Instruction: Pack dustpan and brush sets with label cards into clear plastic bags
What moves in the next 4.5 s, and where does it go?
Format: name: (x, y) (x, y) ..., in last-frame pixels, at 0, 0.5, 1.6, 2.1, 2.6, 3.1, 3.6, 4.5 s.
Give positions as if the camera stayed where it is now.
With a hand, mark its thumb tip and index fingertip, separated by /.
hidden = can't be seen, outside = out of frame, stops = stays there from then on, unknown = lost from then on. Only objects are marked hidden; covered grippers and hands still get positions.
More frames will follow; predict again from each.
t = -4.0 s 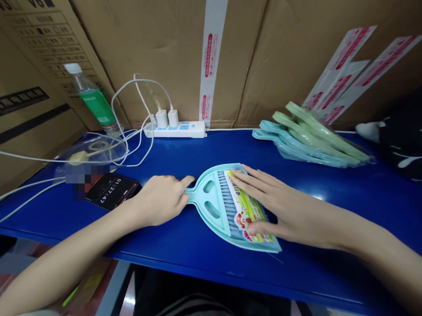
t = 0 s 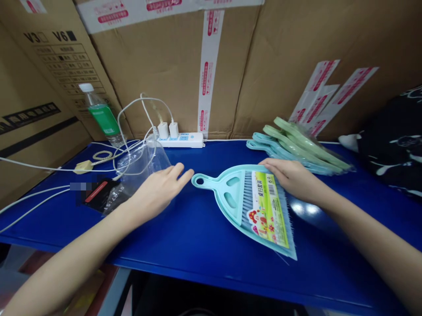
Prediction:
light blue dustpan and brush set: (248, 201) (256, 195) (253, 202) (252, 208) (248, 210) (232, 213) (233, 208) (220, 209)
colorful label card: (268, 207) (279, 201) (274, 210) (273, 216) (270, 219) (250, 221) (250, 216) (235, 217)
clear plastic bag: (142, 165) (167, 184) (180, 193) (188, 188) (193, 191) (196, 197) (193, 202) (201, 210)
left hand: (169, 183)/(190, 174) (201, 217)/(213, 206) (186, 195)/(191, 200) (191, 197)/(204, 195) (198, 202)/(213, 197) (195, 194)/(212, 186) (174, 178)/(176, 183) (177, 176)/(175, 187)
right hand: (263, 162)/(254, 176) (272, 158)/(268, 167) (266, 163)/(261, 173) (262, 167)/(263, 181) (260, 170)/(258, 182) (248, 173)/(243, 186) (251, 171)/(244, 184) (244, 172)/(237, 178)

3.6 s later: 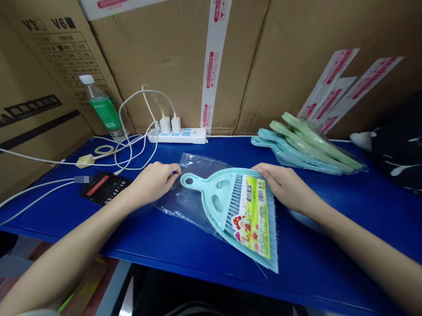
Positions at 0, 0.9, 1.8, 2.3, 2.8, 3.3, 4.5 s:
light blue dustpan and brush set: (235, 205) (222, 206) (215, 196) (207, 191) (211, 193) stops
colorful label card: (253, 214) (237, 215) (228, 202) (220, 197) (222, 201) (221, 201) (217, 205)
clear plastic bag: (194, 198) (202, 207) (212, 204) (220, 205) (223, 210) (223, 210) (223, 216)
left hand: (175, 174)/(177, 179) (178, 172)/(176, 183) (171, 169)/(169, 181) (166, 164)/(165, 172) (186, 176)/(185, 179) (190, 185)/(189, 186) (194, 193)/(197, 190)
right hand: (256, 168)/(248, 182) (248, 169)/(240, 175) (246, 184)/(241, 167) (249, 187)/(239, 168) (252, 184)/(239, 173) (251, 177)/(246, 178) (257, 192)/(254, 200)

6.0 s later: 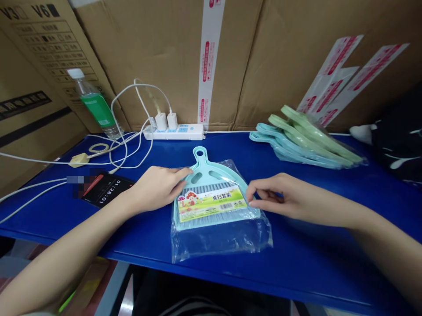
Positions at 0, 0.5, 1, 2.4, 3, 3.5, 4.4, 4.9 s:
clear plastic bag: (216, 212) (215, 208) (215, 206) (215, 207) (215, 206) (215, 201) (215, 202) (214, 196)
left hand: (185, 181)/(189, 174) (186, 178)/(193, 171) (191, 188)/(197, 184) (188, 215)/(205, 223) (191, 262)/(200, 229) (186, 220)/(185, 233) (173, 235)/(182, 230) (175, 233)/(181, 226)
right hand: (246, 205)/(253, 210) (245, 213)/(251, 208) (245, 218)/(253, 211) (241, 212)/(246, 219) (240, 217)/(227, 204) (240, 216)/(227, 202) (255, 264)/(247, 219) (247, 217)/(249, 223)

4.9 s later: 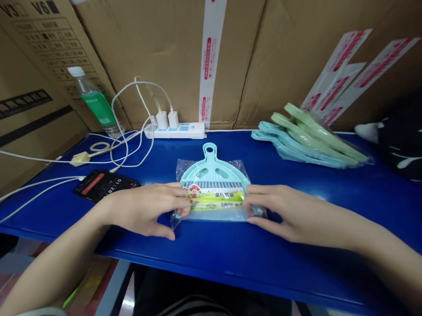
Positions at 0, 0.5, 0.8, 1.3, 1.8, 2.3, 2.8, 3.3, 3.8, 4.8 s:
left hand: (176, 232)/(182, 225) (181, 212)/(182, 212) (189, 203)/(182, 210) (189, 200)/(183, 205) (188, 198)/(182, 204) (180, 196)/(186, 195) (177, 194)/(186, 187) (188, 193)/(214, 196) (179, 187)/(195, 193) (183, 185)/(181, 188)
right hand: (249, 216)/(252, 222) (247, 210)/(260, 222) (247, 209)/(260, 221) (246, 207)/(265, 219) (248, 203)/(264, 210) (253, 198)/(251, 199) (251, 199)/(240, 198) (250, 201)/(216, 199) (254, 200)/(232, 202) (251, 194)/(257, 198)

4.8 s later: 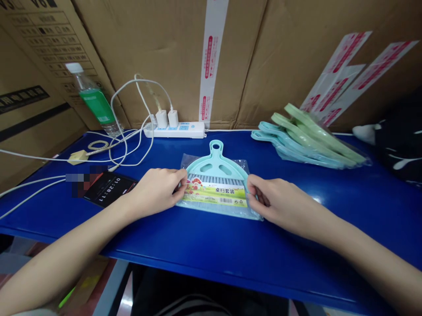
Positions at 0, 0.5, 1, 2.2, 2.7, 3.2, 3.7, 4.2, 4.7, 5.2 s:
left hand: (182, 185)/(180, 188) (178, 186)/(183, 184) (177, 189)/(181, 188) (187, 181)/(181, 185) (205, 204)/(213, 177) (194, 191)/(211, 178) (186, 193)/(209, 178) (189, 180)/(200, 174) (193, 180)/(192, 181) (193, 192)/(200, 182)
right hand: (250, 194)/(257, 198) (253, 195)/(257, 192) (254, 197)/(258, 195) (249, 182)/(257, 188) (227, 203)/(213, 172) (232, 193)/(214, 173) (244, 196)/(219, 176) (244, 184)/(225, 166) (244, 180)/(230, 169) (244, 184)/(230, 175)

